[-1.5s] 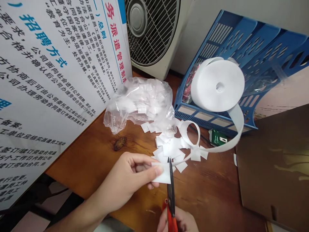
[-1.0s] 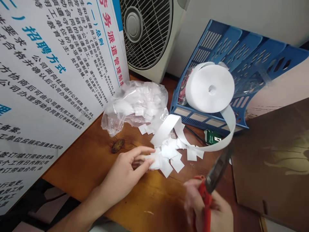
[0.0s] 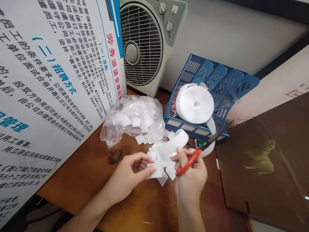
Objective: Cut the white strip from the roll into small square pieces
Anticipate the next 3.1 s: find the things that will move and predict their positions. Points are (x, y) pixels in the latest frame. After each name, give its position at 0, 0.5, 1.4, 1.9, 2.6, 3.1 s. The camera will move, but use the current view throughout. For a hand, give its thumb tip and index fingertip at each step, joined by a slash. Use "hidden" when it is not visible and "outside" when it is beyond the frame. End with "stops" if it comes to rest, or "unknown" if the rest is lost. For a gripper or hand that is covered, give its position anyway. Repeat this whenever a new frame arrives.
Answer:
red-handled scissors: (200, 150) (215, 175) (208, 187) stops
white strip from the roll: (181, 138) (191, 159) (187, 167) stops
small white square piece: (154, 169) (166, 175) stops
left hand: (156, 166)/(154, 168) (169, 172)/(164, 173) (172, 175)/(169, 162) (171, 174)/(172, 167) (172, 175)/(174, 166) (170, 174)/(172, 164)
right hand: (177, 147)/(185, 153) (188, 171)/(195, 178) (174, 183)/(183, 185) stops

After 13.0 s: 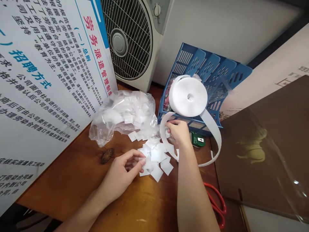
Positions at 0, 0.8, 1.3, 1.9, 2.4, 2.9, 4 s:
white strip from the roll: (175, 155) (193, 119) (171, 146) (201, 155) (185, 158) (184, 159) (183, 161)
small white square piece: (145, 162) (145, 163) (144, 164) (149, 169) (159, 175) (156, 174) (157, 174)
left hand: (146, 160)/(144, 161) (146, 159)/(144, 161) (145, 160)/(143, 161) (151, 166)/(147, 167) (158, 176)/(154, 176) (160, 174)/(154, 164) (160, 175)/(160, 170)
right hand: (166, 121)/(167, 126) (197, 120)/(195, 117) (190, 181)/(180, 166) (192, 170)/(199, 165) (166, 174)/(168, 164) (164, 175)/(165, 164) (163, 176)/(165, 168)

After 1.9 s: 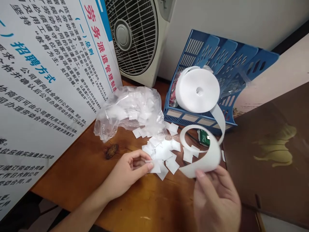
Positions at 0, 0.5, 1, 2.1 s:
white strip from the roll: (212, 155) (194, 157) (192, 158) (191, 160)
small white square piece: (154, 166) (164, 174) (161, 173) (161, 172)
left hand: (155, 163)/(152, 165) (163, 175)/(159, 174) (165, 172)/(159, 161) (165, 173)/(165, 168)
right hand: (202, 170)/(209, 165) (172, 173)/(174, 162) (169, 174)/(171, 162) (168, 175)/(171, 166)

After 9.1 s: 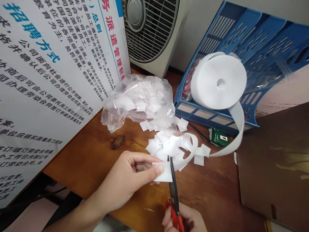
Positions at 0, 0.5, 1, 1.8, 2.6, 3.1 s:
red-handled scissors: hidden hidden (224, 185) (212, 102) (232, 213) (268, 221)
white strip from the roll: (194, 147) (205, 151) (205, 151) (237, 143) (190, 142) (221, 173)
small white square piece: (163, 171) (160, 164) (157, 153) (157, 152) (183, 172) (183, 186)
left hand: (165, 168)/(169, 159) (160, 162)/(159, 157) (158, 152)/(156, 155) (159, 149)/(155, 148) (183, 168)/(180, 170) (182, 185)/(176, 186)

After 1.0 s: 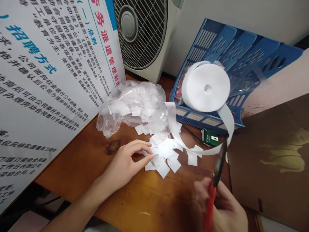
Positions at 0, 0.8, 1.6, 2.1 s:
red-handled scissors: (214, 184) (199, 108) (219, 209) (249, 213)
white strip from the roll: (197, 151) (222, 144) (183, 144) (210, 172)
small white square piece: (152, 157) (152, 156) (176, 173) (174, 186)
left hand: (152, 155)/(151, 158) (153, 152)/(149, 151) (175, 169)/(172, 172) (173, 185)/(168, 186)
right hand: (193, 176)/(201, 182) (181, 113)/(186, 115) (183, 180)/(191, 196) (193, 184)/(204, 207)

